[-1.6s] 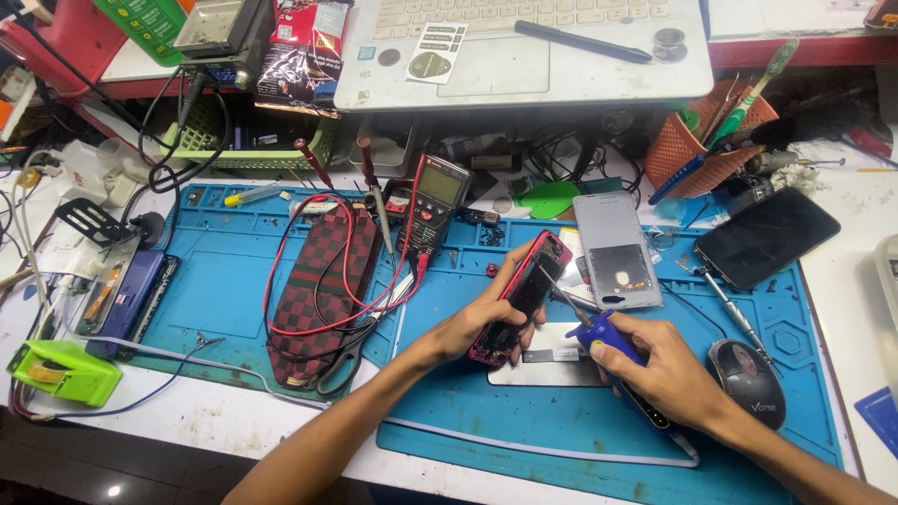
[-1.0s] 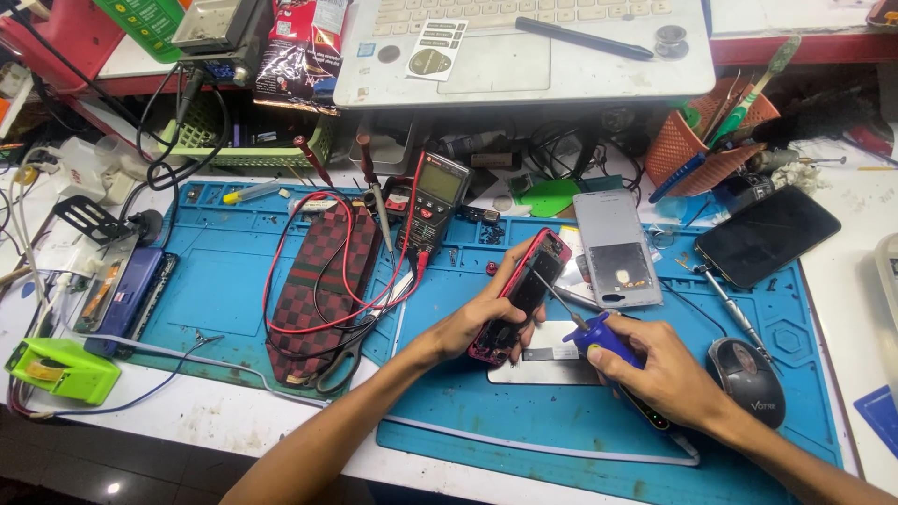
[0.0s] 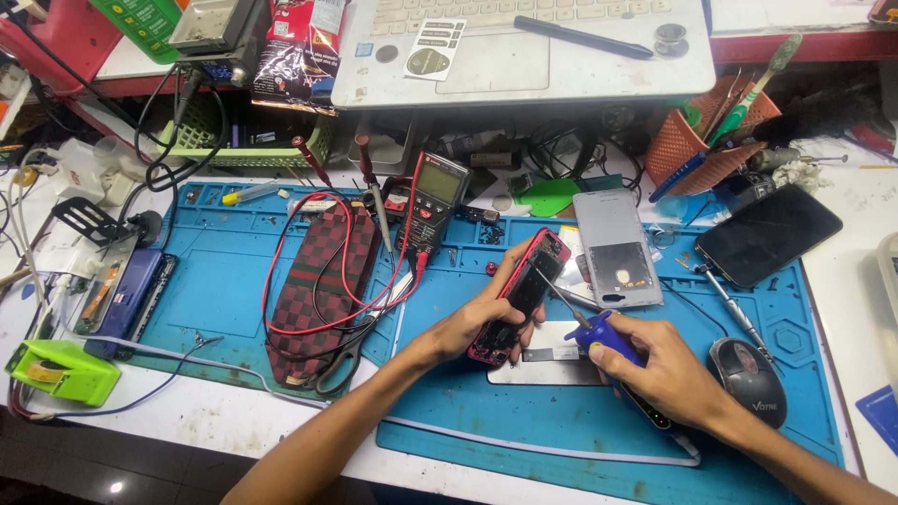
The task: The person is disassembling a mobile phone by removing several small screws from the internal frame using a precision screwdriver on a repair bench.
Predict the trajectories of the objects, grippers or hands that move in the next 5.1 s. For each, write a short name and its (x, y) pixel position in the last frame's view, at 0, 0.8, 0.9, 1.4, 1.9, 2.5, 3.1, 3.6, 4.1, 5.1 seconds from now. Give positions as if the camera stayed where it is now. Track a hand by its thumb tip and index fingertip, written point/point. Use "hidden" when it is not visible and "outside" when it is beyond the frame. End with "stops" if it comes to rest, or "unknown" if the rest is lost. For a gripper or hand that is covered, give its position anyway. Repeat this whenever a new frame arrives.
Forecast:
right hand: (589, 349)/(581, 344) (585, 352)/(584, 362) (588, 350)/(587, 362) (587, 350)/(587, 359) (587, 352)/(584, 358) (586, 354)/(586, 364) (590, 344)/(586, 346) (592, 345)/(584, 344) (586, 351)/(578, 350) (578, 366)/(593, 382)

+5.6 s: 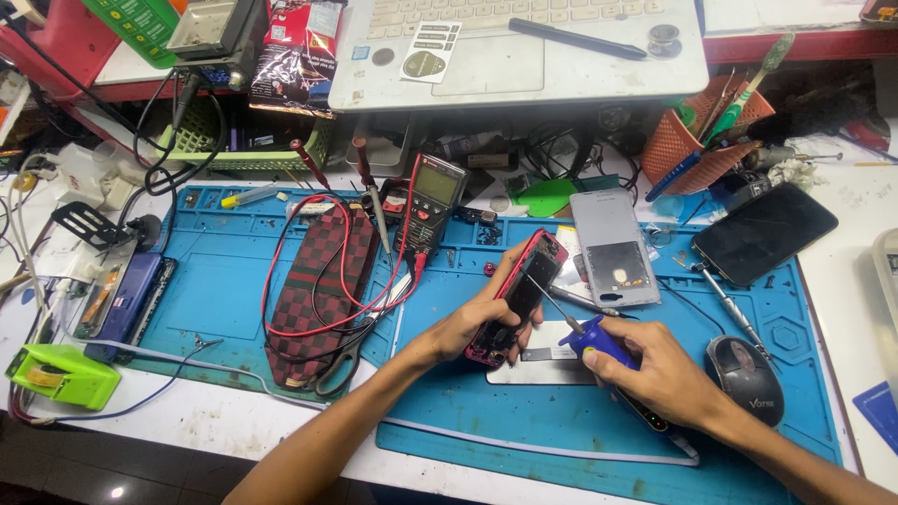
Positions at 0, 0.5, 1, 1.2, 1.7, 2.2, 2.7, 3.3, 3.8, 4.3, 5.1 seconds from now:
right hand: (582, 353)/(587, 368) (584, 351)/(582, 360) (584, 347)/(591, 361) (582, 351)/(592, 372) (590, 343)/(581, 341) (587, 349)/(587, 357) (582, 352)/(590, 367) (584, 349)/(585, 357) (587, 349)/(583, 356) (583, 350)/(587, 363) (584, 352)/(588, 368)

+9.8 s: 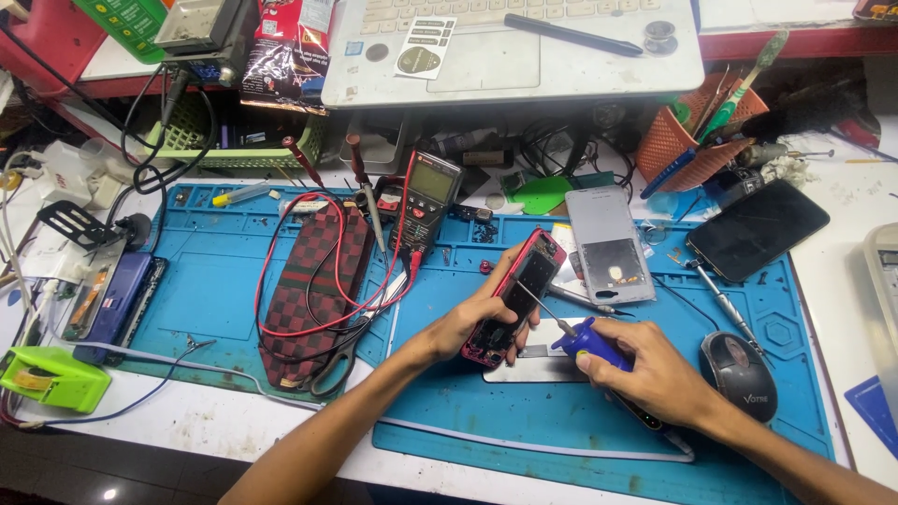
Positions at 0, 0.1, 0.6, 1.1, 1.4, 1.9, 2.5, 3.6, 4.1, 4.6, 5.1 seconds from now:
right hand: (576, 356)/(580, 367) (576, 357)/(580, 366) (576, 355)/(581, 364) (579, 347)/(586, 364) (584, 342)/(573, 338) (582, 350)/(581, 363) (584, 344)/(576, 350) (580, 343)/(588, 366) (581, 341)/(584, 360) (589, 333)/(587, 350) (584, 341)/(583, 354)

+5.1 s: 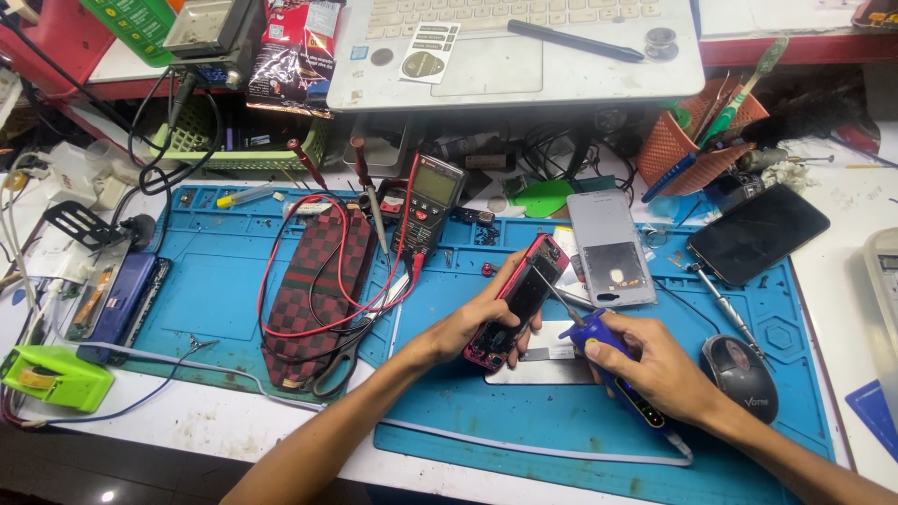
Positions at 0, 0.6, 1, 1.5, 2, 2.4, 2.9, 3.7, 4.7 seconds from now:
left hand: (518, 319)/(539, 249) (516, 318)/(536, 247) (518, 318)/(538, 248) (518, 317)/(538, 249) (517, 317)/(536, 247) (521, 315)/(537, 248) (521, 316)/(537, 247) (526, 312)/(541, 248) (501, 273)/(498, 260)
right hand: (585, 343)/(584, 356) (575, 360)/(587, 378) (578, 353)/(584, 370) (579, 349)/(581, 365) (577, 356)/(581, 373) (579, 353)/(583, 370) (580, 349)/(580, 361) (587, 341)/(583, 356) (598, 335)/(589, 352)

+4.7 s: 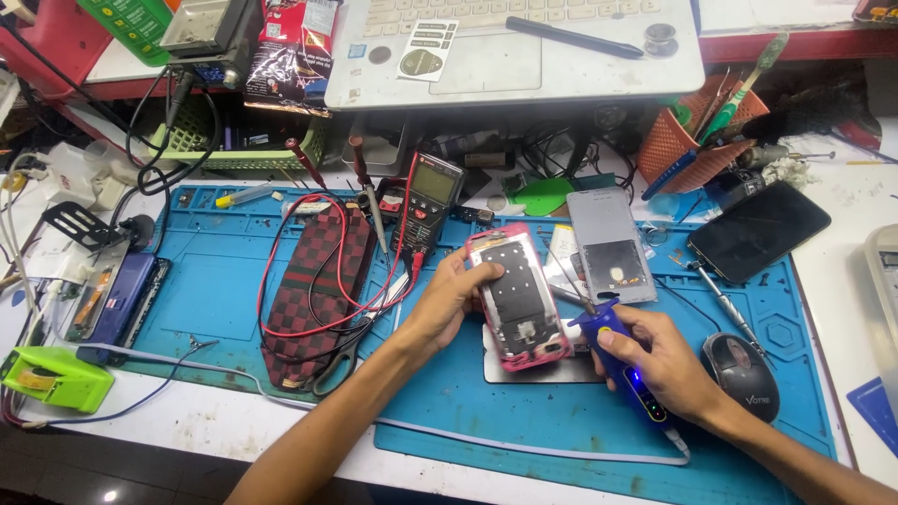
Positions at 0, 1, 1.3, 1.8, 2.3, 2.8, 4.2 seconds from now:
red phone frame: (516, 297) (535, 272) (540, 273) (533, 317) (537, 352) stops
left hand: (500, 271)/(498, 258) (503, 278)/(500, 247) (510, 283)/(507, 253) (518, 272)/(505, 287) (530, 294)/(523, 303) (530, 296)/(525, 294) (519, 283)/(522, 284)
right hand: (598, 332)/(590, 349) (595, 338)/(579, 295) (598, 339)/(581, 298) (591, 340)/(564, 324) (587, 342)/(565, 324) (583, 346)/(560, 323) (583, 349)/(565, 320)

